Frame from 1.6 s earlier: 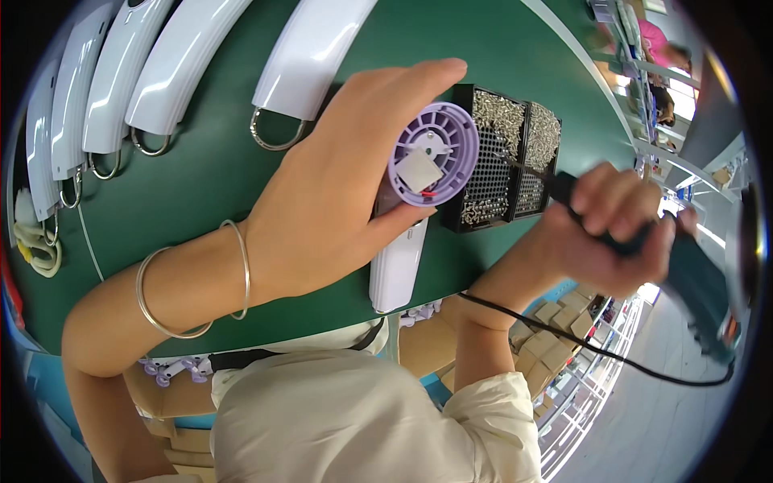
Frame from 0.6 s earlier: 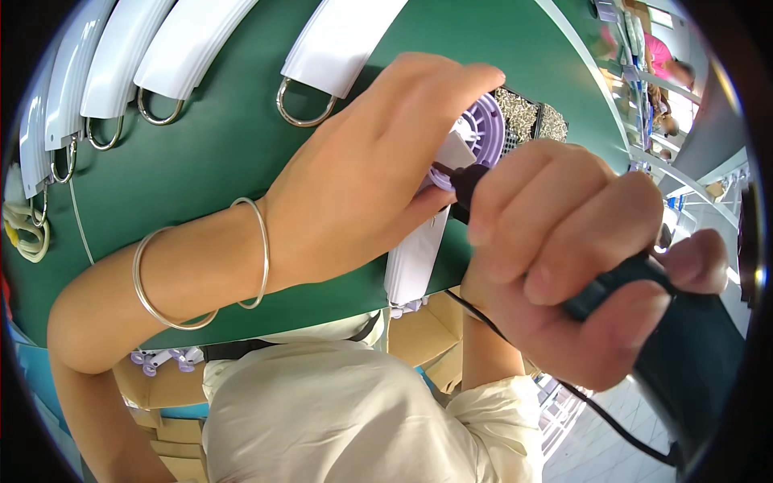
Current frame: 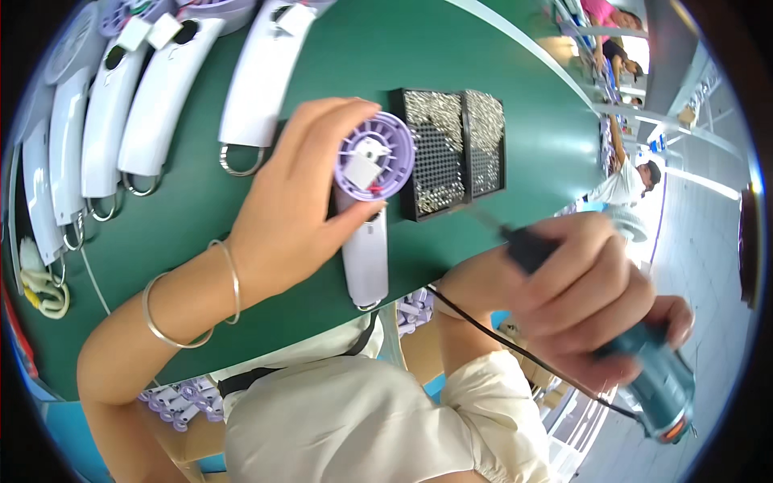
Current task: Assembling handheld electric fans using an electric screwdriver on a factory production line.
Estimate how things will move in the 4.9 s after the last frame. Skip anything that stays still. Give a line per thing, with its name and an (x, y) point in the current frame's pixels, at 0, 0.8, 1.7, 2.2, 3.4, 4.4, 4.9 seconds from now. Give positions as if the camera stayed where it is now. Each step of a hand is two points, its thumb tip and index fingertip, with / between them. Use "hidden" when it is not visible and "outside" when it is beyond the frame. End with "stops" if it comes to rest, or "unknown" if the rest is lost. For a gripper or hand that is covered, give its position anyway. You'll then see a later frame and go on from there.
teal electric screwdriver: (610, 332) (597, 201) (597, 196) (612, 320) (650, 275) (554, 112) (589, 95)
left hand: (361, 200)/(375, 112) (342, 204)/(354, 111) (348, 200)/(356, 104) (408, 278)/(430, 255) (375, 216)/(379, 93) (375, 207)/(368, 108) (378, 205)/(366, 118)
right hand: (615, 369)/(640, 329) (584, 162)/(604, 168) (582, 158)/(604, 164) (633, 347)/(661, 302) (667, 287)/(704, 247) (529, 79)/(476, 99) (426, 69)/(456, 87)

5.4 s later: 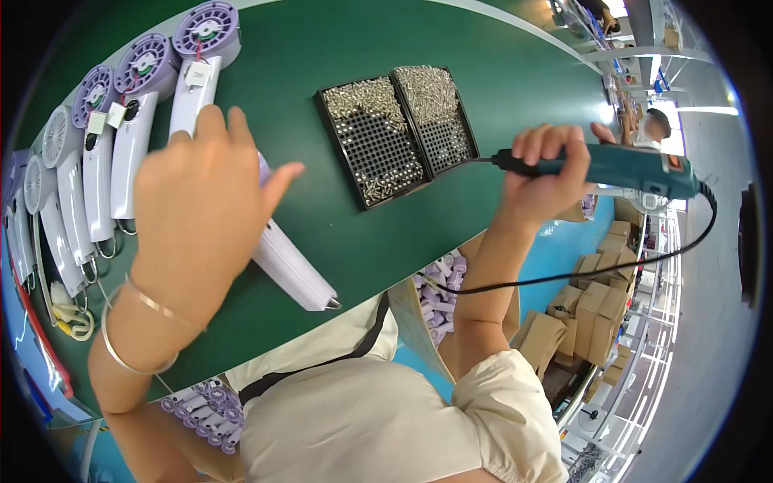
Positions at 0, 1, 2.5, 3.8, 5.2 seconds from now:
teal electric screwdriver: (598, 165) (552, 149) (421, 399) (576, 288) (577, 134)
lavender handheld fan: (266, 235) (304, 208) (317, 200) (250, 79) (250, 67)
lavender handheld fan: hidden hidden hidden outside (362, 165)
left hand: (290, 172)/(252, 112) (305, 183)/(321, 122) (341, 173)/(341, 105) (235, 52)/(287, 10) (365, 46)/(335, 64)
right hand: (579, 135)/(603, 123) (507, 115)/(550, 98) (370, 397)/(445, 375) (554, 254)/(565, 244) (578, 119)/(580, 113)

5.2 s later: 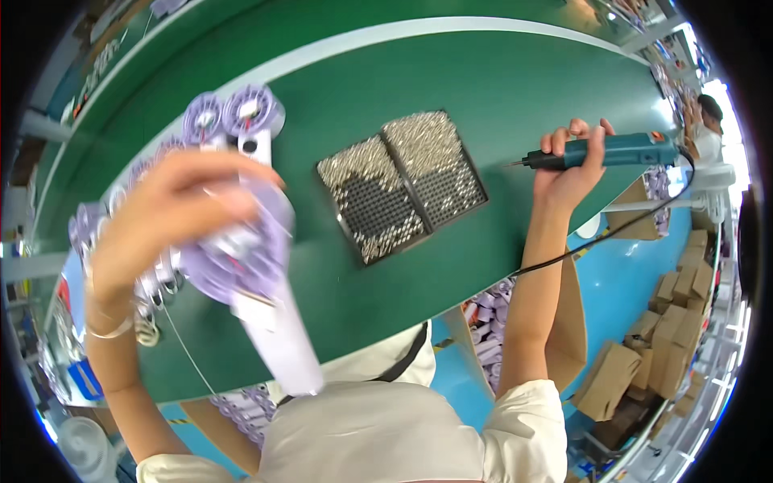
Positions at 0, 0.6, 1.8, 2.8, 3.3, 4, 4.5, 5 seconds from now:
teal electric screwdriver: (600, 151) (463, 143) (377, 274) (254, 341) (243, 359) (566, 199) (560, 202) (446, 288)
lavender handheld fan: (254, 278) (330, 298) (353, 293) (361, 293) (355, 292) (325, 295) (324, 294) (348, 294)
left hand: (246, 186)/(266, 178) (333, 318)/(297, 232) (330, 300)/(301, 233) (334, 298)/(299, 236) (336, 296)/(304, 237) (325, 302)/(290, 238) (320, 302)/(287, 236) (332, 301)/(298, 235)
right hand: (596, 132)/(602, 122) (416, 118)/(438, 70) (359, 400)/(300, 266) (229, 389)/(231, 348) (240, 405)/(227, 355) (551, 176)/(561, 142) (536, 171)/(557, 137) (471, 412)/(422, 261)

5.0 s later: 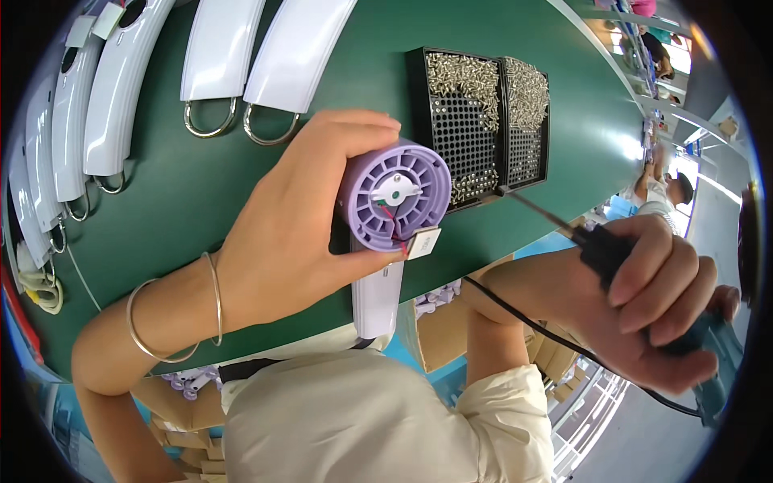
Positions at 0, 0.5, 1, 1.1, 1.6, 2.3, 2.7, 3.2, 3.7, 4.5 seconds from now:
teal electric screwdriver: (664, 308) (634, 342) (627, 290) (600, 265) (633, 232) (649, 219) (648, 214) (642, 305) (594, 349) (635, 353)
lavender handheld fan: (386, 235) (389, 240) (393, 240) (391, 237) (392, 231) (390, 236) (390, 235) (388, 236) (389, 237) (358, 262)
left hand: (380, 246)/(393, 138) (382, 249)/(403, 144) (389, 247)/(411, 140) (390, 246)/(412, 137) (389, 243)/(403, 133) (371, 244)/(397, 138) (372, 244)/(398, 136) (375, 240)/(398, 136) (380, 242)/(410, 140) (371, 291)/(385, 183)
right hand: (693, 384)/(714, 313) (661, 453)/(707, 368) (672, 450)/(620, 312) (661, 452)/(584, 288) unknown

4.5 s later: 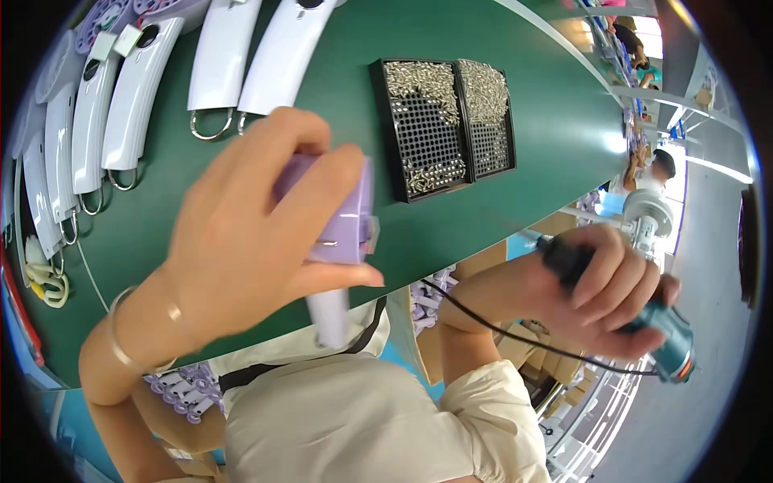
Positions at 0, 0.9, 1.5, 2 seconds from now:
teal electric screwdriver: (622, 302) (588, 132) (555, 119) (438, 428)
lavender handheld fan: (329, 235) (260, 224) (281, 219) (288, 233)
left hand: (345, 269)/(342, 161) (262, 222)/(313, 142) (288, 209)/(301, 113) (313, 206)/(298, 99)
right hand: (657, 343)/(676, 298) (569, 89)/(582, 58) (551, 90)/(516, 81) outside

